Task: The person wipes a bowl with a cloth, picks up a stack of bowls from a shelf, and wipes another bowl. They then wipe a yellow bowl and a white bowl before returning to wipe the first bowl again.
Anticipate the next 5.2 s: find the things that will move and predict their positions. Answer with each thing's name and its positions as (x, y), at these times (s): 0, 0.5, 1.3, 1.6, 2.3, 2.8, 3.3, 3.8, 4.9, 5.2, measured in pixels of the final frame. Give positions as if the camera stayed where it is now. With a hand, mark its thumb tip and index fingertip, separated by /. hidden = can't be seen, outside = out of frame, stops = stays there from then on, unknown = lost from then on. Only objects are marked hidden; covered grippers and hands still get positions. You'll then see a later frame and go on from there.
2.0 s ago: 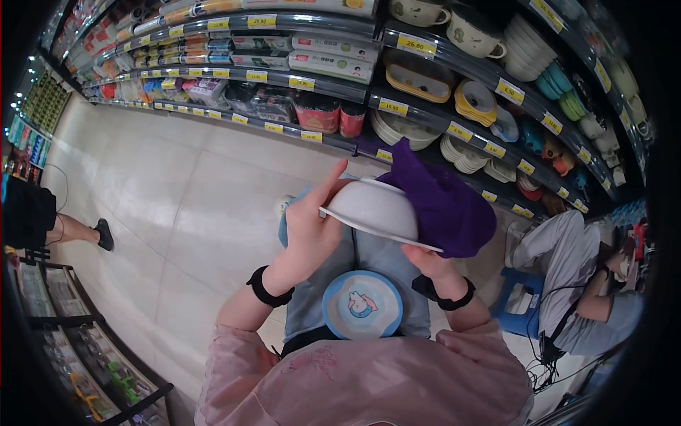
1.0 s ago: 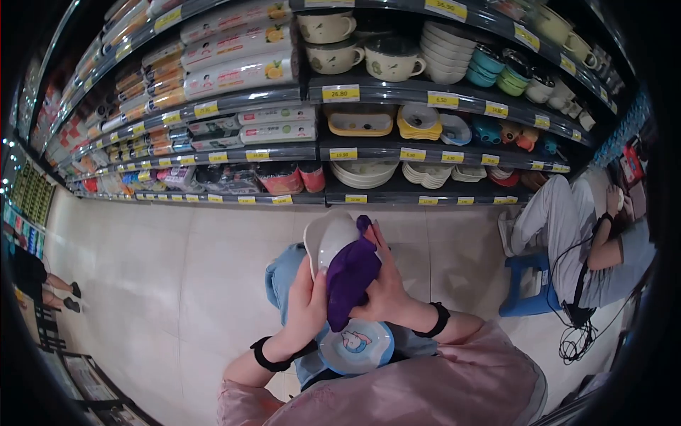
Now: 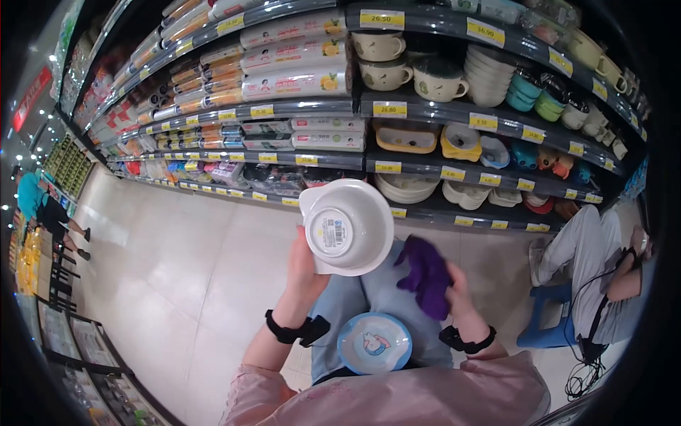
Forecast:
yellow-rimmed white bowl: (347, 227) (395, 268) (405, 253) (444, 216) (463, 139) stops
purple cloth: (426, 275) (388, 223) (393, 282) (341, 243) (346, 262) (348, 262) (350, 261) (350, 267) (357, 267) (360, 258)
left hand: (301, 227)/(324, 216) (357, 251)/(378, 249) (379, 309)/(382, 296) (337, 270)/(337, 266) (323, 259)/(332, 258) (324, 260)/(333, 259) (329, 257)/(337, 257) (330, 261)/(338, 260) (339, 267)/(349, 256) (353, 294)/(366, 262)
right hand: (433, 282)/(425, 258) (409, 267)/(407, 243) (413, 290)/(404, 291) (466, 227)/(452, 232) (478, 149)/(472, 155) (472, 146)/(472, 155) (502, 167)/(476, 168) (514, 197)/(490, 184) (433, 244)/(427, 245) (401, 271)/(384, 256)

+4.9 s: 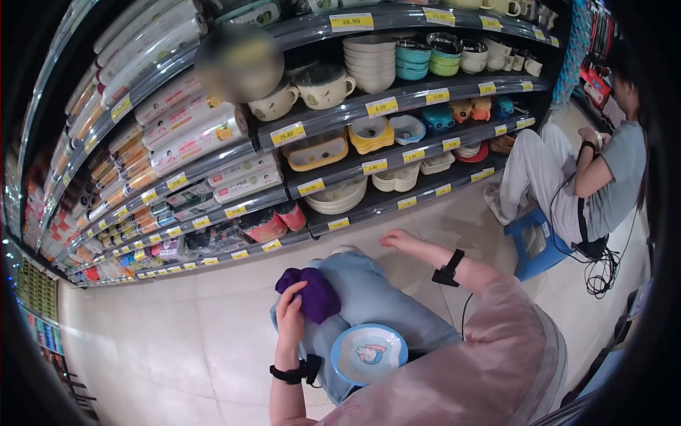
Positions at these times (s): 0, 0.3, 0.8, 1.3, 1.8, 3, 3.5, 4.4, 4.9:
purple cloth: (314, 294) (307, 287) (403, 275) (361, 356) (377, 346) (302, 235) (295, 242) (311, 255) (306, 238)
blue-rimmed cartoon bowl: (369, 355) (369, 355) (369, 355) (365, 384) (344, 352) (297, 241) (304, 243) (303, 245) (312, 253)
left hand: (297, 301)/(301, 287) (317, 321)/(311, 289) (324, 359)/(309, 332) (348, 371)/(340, 349) (348, 366)/(335, 341) (268, 243)/(294, 228) (273, 245)/(303, 230) (284, 260)/(298, 242) (270, 250)/(301, 235)
right hand: (381, 239)/(377, 242) (351, 283)/(331, 274) (438, 223)/(411, 227) (384, 387)/(352, 367) (385, 387)/(376, 374) (303, 260)/(303, 251) (312, 260)/(303, 245) (320, 269)/(311, 266) (318, 239)/(301, 232)

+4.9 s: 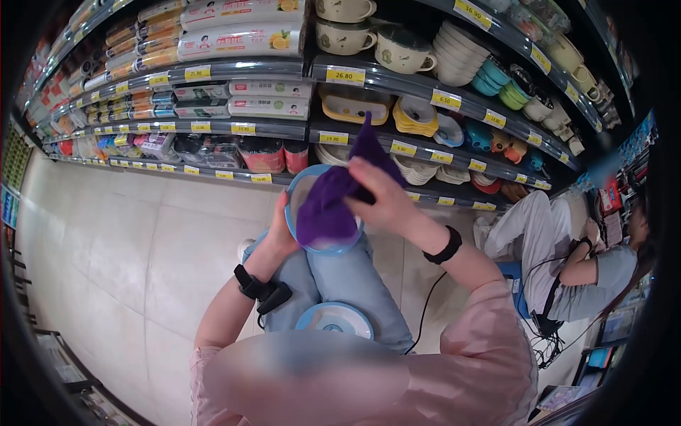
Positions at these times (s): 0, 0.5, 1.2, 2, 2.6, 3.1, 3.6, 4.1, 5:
purple cloth: (338, 196) (323, 199) (343, 185) (336, 207) (310, 194) (373, 219) (297, 216) (330, 225) (337, 234)
blue-rimmed cartoon bowl: (325, 211) (327, 214) (323, 207) (326, 204) (333, 230) (335, 216) (327, 215) (335, 223) (320, 217)
left hand: (282, 190)/(320, 186) (296, 202)/(321, 197) (284, 191)/(317, 184) (297, 205)/(320, 200) (306, 201)/(332, 204) (301, 200)/(327, 197) (294, 190)/(324, 188) (306, 210)/(330, 209) (291, 196)/(324, 190)
right hand: (349, 202)/(339, 187) (332, 220)/(328, 200) (348, 195)/(357, 170) (344, 243)/(337, 242) (333, 210)/(331, 182) (362, 208)/(375, 189) (335, 228)/(309, 214) (340, 245)/(344, 220) (345, 220)/(341, 193)

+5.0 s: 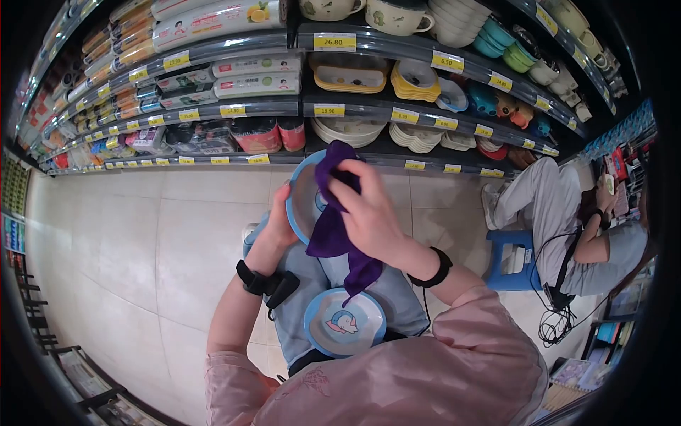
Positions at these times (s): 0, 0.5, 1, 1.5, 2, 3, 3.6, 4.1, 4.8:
purple cloth: (336, 218) (313, 195) (330, 216) (340, 226) (319, 213) (370, 204) (300, 201) (321, 196) (321, 176)
blue-rimmed cartoon bowl: (318, 199) (330, 188) (331, 194) (334, 190) (337, 192) (308, 182) (331, 196) (338, 200) (314, 179)
left hand: (284, 179)/(321, 168) (272, 174)/(316, 171) (283, 175)/(322, 176) (303, 185)/(320, 178) (302, 185)/(318, 171) (302, 196)/(319, 188) (296, 191)/(319, 182) (310, 191)/(325, 173) (294, 192)/(286, 162)
right hand: (345, 201)/(337, 173) (296, 255)/(291, 203) (329, 250)/(318, 235) (327, 215)/(325, 200) (298, 238)/(315, 191) (339, 220)/(361, 191) (327, 240)/(313, 218) (336, 210)/(338, 204) (316, 195)/(333, 192)

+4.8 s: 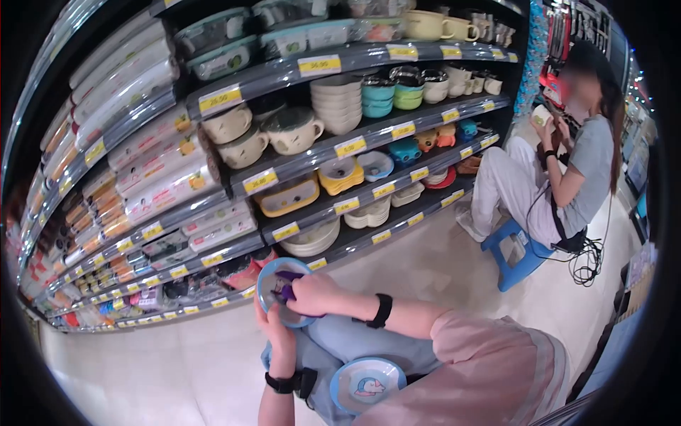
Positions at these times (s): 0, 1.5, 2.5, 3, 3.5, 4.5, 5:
purple cloth: (291, 288) (275, 286) (310, 289) (287, 287) (321, 328) (307, 301) (322, 304)
blue-rimmed cartoon bowl: (287, 292) (299, 290) (294, 296) (292, 294) (268, 294) (293, 336) (301, 325)
left hand: (277, 307)/(263, 287) (260, 301)/(273, 286) (270, 300)/(282, 289) (265, 300)/(273, 287) (258, 303)/(263, 291) (291, 336)/(295, 325) (293, 308)/(260, 290)
right hand: (292, 302)/(305, 295) (293, 315)/(266, 291) (302, 319)/(300, 314) (303, 302)/(290, 289) (320, 318)/(312, 318) (285, 284)/(281, 289) (306, 287)/(301, 298)

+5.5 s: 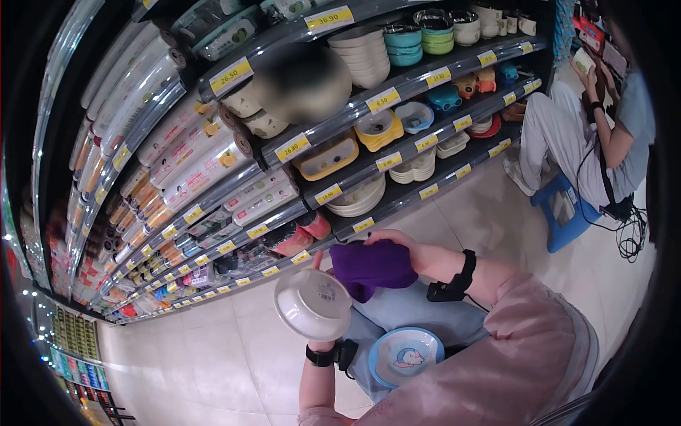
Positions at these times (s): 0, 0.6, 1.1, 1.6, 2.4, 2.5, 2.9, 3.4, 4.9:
purple cloth: (372, 266) (318, 252) (337, 264) (337, 261) (336, 263) (339, 265) (393, 317) (435, 264) (362, 254)
blue-rimmed cartoon bowl: (314, 305) (305, 279) (365, 219) (423, 110) (414, 115) stops
blue-rimmed cartoon bowl: (406, 358) (406, 358) (406, 358) (406, 358) (406, 358) (406, 358) (406, 358) (408, 358) (382, 252)
left hand: (338, 288)/(325, 262) (311, 277)/(316, 265) (312, 272)/(323, 256) (315, 269)/(308, 253) (323, 269)/(297, 254) (332, 271)/(300, 251) (398, 345)/(367, 292) (389, 347)/(378, 341) (361, 279)/(355, 247)
right hand: (365, 240)/(355, 250) (347, 297)/(333, 259) (390, 214)/(391, 203) (439, 109)/(440, 108) (424, 142)/(425, 137) (412, 190)/(407, 180) (410, 330)/(391, 298) (451, 266)/(443, 246) (368, 292)/(367, 254)

